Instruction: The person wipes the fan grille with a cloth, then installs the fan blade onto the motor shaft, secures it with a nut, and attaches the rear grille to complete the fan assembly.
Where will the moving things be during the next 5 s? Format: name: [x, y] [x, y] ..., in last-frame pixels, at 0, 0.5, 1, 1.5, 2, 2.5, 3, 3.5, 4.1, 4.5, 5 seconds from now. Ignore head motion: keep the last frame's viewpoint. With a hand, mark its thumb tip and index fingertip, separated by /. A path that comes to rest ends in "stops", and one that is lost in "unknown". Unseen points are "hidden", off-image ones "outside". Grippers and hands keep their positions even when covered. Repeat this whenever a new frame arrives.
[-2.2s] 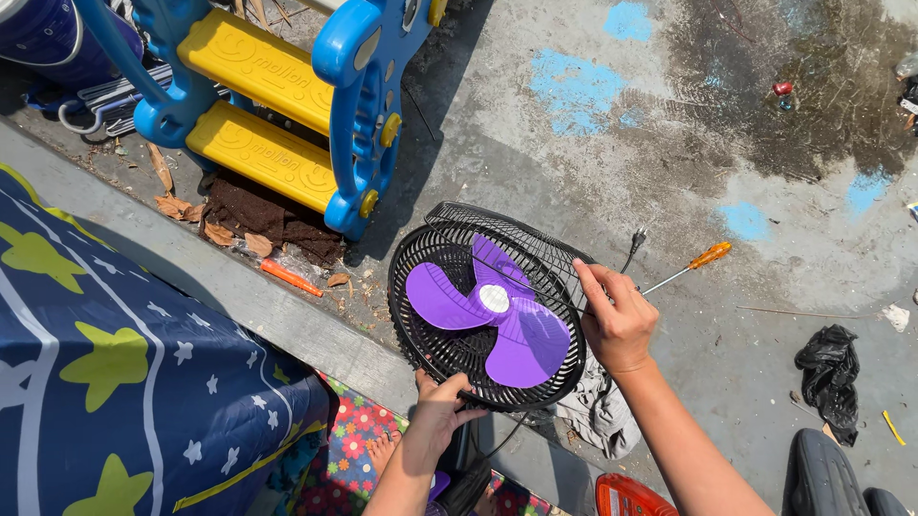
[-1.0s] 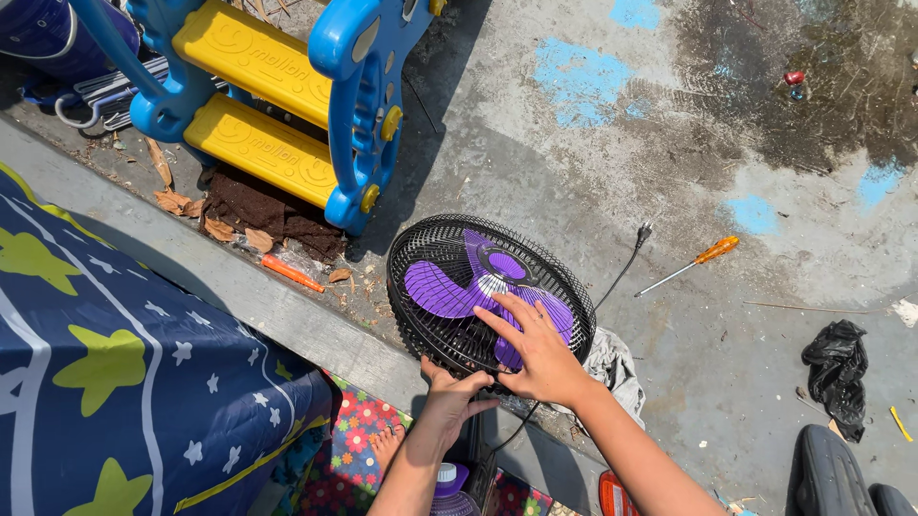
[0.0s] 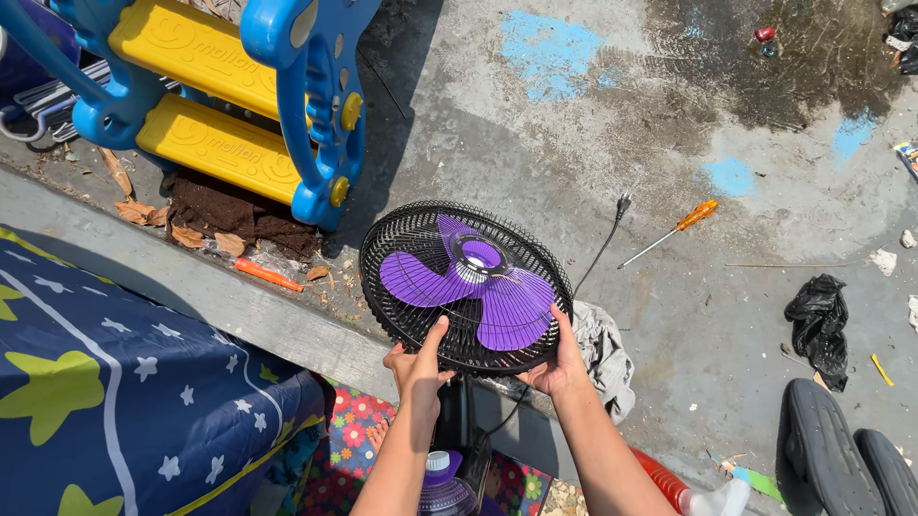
black fan with purple blades: [468, 298] [463, 291] [470, 293] [445, 333] [453, 337] [469, 353] [473, 360] [480, 348] [471, 355] [481, 380] [506, 434]
black wire front grille: [473, 275] [468, 272] [476, 275] [445, 327] [455, 336] [473, 354] [482, 364] [487, 346] [476, 353] [484, 385] [504, 424]
left hand: [444, 318]/[400, 345] [414, 284]/[360, 309] [428, 295]/[373, 304] [348, 363]/[344, 350] [383, 288]/[344, 263] [410, 303]/[363, 267] [385, 313]/[376, 279] [383, 336]/[363, 285] [386, 350]/[364, 314] [379, 397]/[359, 365] [351, 465]/[352, 443]
right hand: [554, 299]/[517, 318] [545, 305]/[509, 319] [569, 277]/[540, 298] [551, 349]/[548, 345] [576, 347]/[563, 335] [567, 304]/[562, 296] [570, 314]/[563, 304] [573, 309]/[566, 301] [562, 314]/[563, 302] [591, 344]/[594, 310] [659, 397]/[646, 353]

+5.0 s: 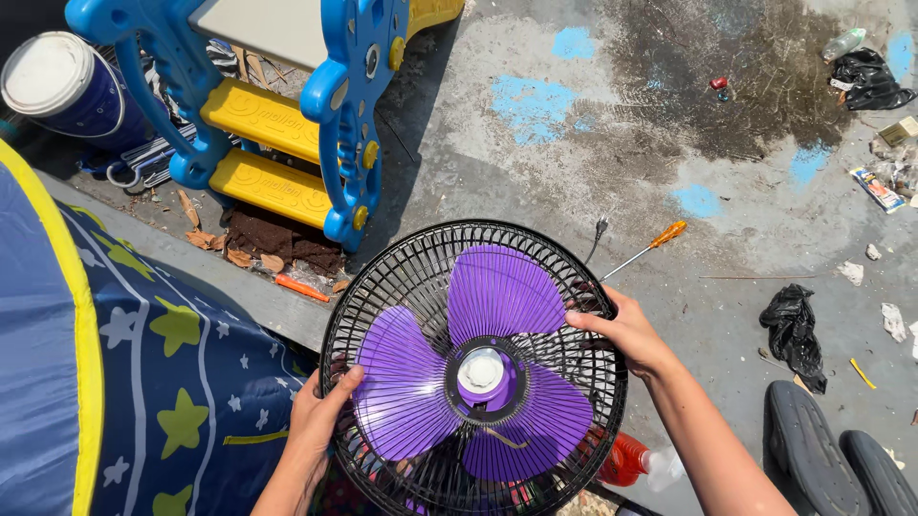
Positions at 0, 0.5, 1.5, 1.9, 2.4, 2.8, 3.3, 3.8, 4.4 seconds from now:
black fan with purple blades: [478, 373] [577, 287] [492, 346] [492, 346] [433, 221] [431, 214] [504, 273] stops
black wire front grille: [483, 378] [554, 256] [374, 217] [374, 217] [374, 217] [388, 200] [416, 190] [522, 197] [511, 200]
left hand: [357, 369]/[360, 366] [317, 386]/[320, 305] [372, 185]/[309, 178] [424, 362]/[350, 326] [438, 344]/[402, 323] [350, 272]/[356, 279] [379, 274]/[385, 268] [454, 281]/[459, 272] [464, 298]/[435, 331]
right hand: [571, 318]/[569, 296] outside [688, 310]/[595, 322] [471, 328]/[498, 310] [433, 303]/[457, 293] [436, 302]/[448, 301] [484, 367]/[486, 359] [488, 365]/[497, 350] [491, 360]/[492, 353]

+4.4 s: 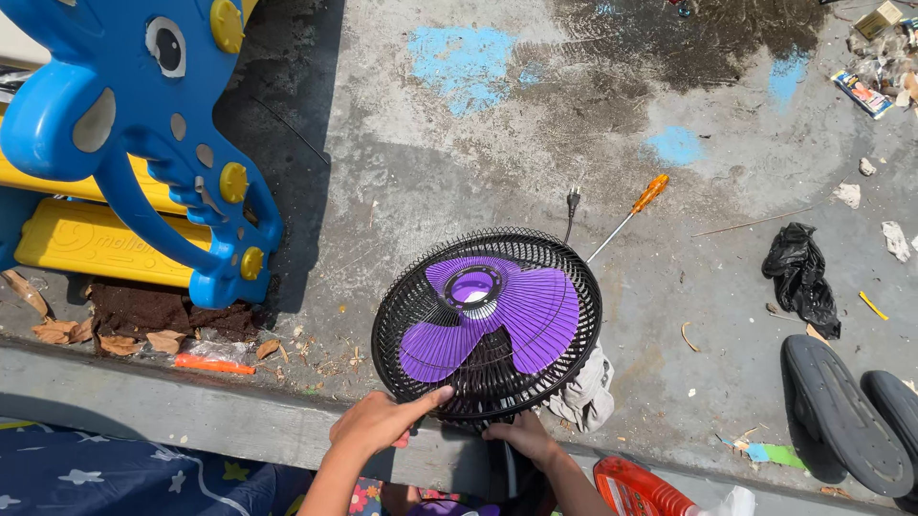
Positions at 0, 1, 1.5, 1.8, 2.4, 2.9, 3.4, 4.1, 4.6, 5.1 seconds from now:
black fan with purple blades: [485, 327] [472, 321] [490, 350] [502, 348] [538, 334] [547, 330] [550, 332] [548, 330] [552, 339] [541, 360]
black wire front grille: [479, 304] [482, 283] [479, 334] [499, 333] [552, 311] [564, 306] [562, 303] [562, 309] [573, 318] [567, 342]
left hand: [434, 384]/[402, 431] [420, 340]/[421, 347] [419, 351]/[401, 333] [450, 344]/[417, 331] [453, 320]/[447, 328] [474, 326]/[448, 331] [478, 335]/[442, 338] [487, 333]/[427, 341] [477, 342]/[433, 344] [457, 388]/[421, 371]
right hand: [490, 433]/[490, 416] [475, 272]/[498, 216] [496, 357]/[523, 326] [505, 349]/[533, 327] [540, 315]/[567, 317] [541, 322]/[571, 320] [526, 324]/[551, 310] [629, 291]/[639, 312] [627, 322]/[604, 339] [626, 343]/[613, 349]

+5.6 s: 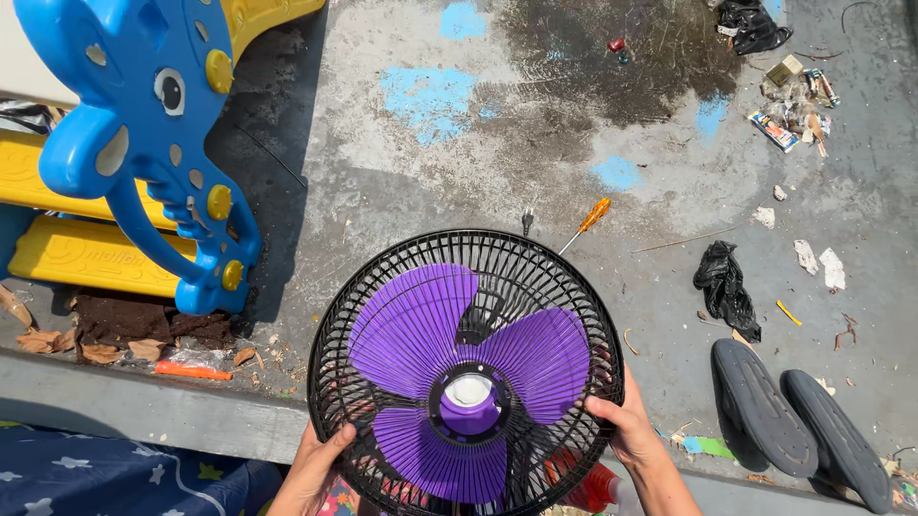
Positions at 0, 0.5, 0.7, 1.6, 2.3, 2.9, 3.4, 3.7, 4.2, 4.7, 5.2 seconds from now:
black fan with purple blades: [466, 384] [461, 436] [473, 490] outside hidden hidden hidden hidden hidden hidden hidden
black wire front grille: [468, 393] [469, 457] outside outside hidden hidden hidden hidden hidden hidden hidden
left hand: [353, 424]/[343, 398] [330, 498]/[282, 396] outside/[257, 444] unknown
right hand: [590, 400]/[589, 351] [606, 419]/[597, 358] [643, 456]/[630, 390] outside unknown

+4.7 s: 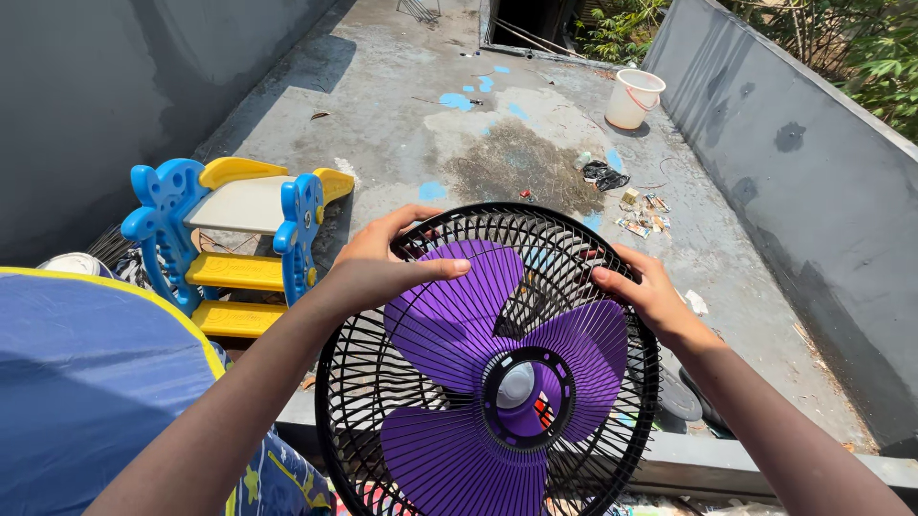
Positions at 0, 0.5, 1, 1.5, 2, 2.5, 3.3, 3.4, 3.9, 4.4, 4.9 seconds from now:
black fan with purple blades: [498, 378] [527, 356] [531, 361] [524, 365] [516, 341] [501, 331] [486, 326] [484, 324] [474, 320] [476, 318] [503, 195]
black wire front grille: [516, 391] [544, 358] [550, 363] [540, 365] [530, 334] [516, 325] [499, 316] [496, 315] [485, 312] [490, 306] [511, 176]
left hand: [459, 273]/[441, 222] [425, 345]/[390, 274] [407, 337]/[388, 277] [421, 346]/[376, 288] [416, 375]/[373, 283] [415, 364]/[382, 310] [400, 363]/[374, 322] [398, 363]/[375, 321] [386, 364]/[358, 323] [388, 353]/[361, 310] [353, 220]/[353, 190]
right hand: [598, 274]/[587, 263] [630, 278]/[616, 266] [631, 277]/[618, 270] [622, 270]/[620, 271] [629, 326]/[623, 280] [620, 331]/[613, 299] [652, 313]/[593, 329] [655, 308]/[593, 327] [629, 329]/[596, 327] [503, 368]/[481, 355] [550, 247]/[516, 232]

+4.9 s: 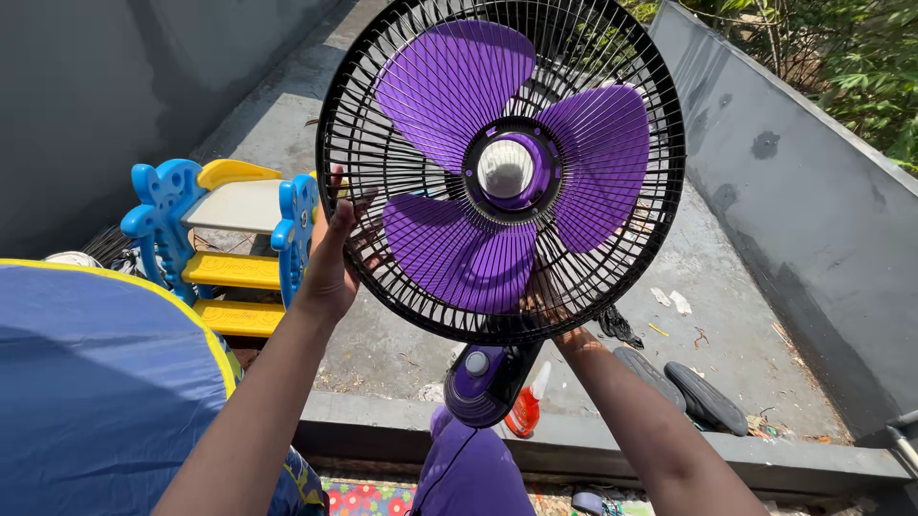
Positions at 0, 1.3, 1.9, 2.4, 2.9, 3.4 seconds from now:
black fan with purple blades: [501, 186] [543, 165] [547, 149] [529, 182] [519, 201] [527, 204]
black wire front grille: [508, 168] [547, 154] [547, 138] [533, 175] [524, 194] [535, 198]
left hand: [356, 206]/[354, 180] [388, 169]/[399, 148] [386, 189]/[401, 166] [386, 193]/[401, 178] [392, 198]/[400, 185] [393, 202]/[401, 190]
right hand: [545, 238]/[511, 225] [603, 217]/[551, 202] [696, 169]/[629, 147] [699, 164]/[668, 151] [662, 193]/[634, 179] [673, 199]/[641, 181]

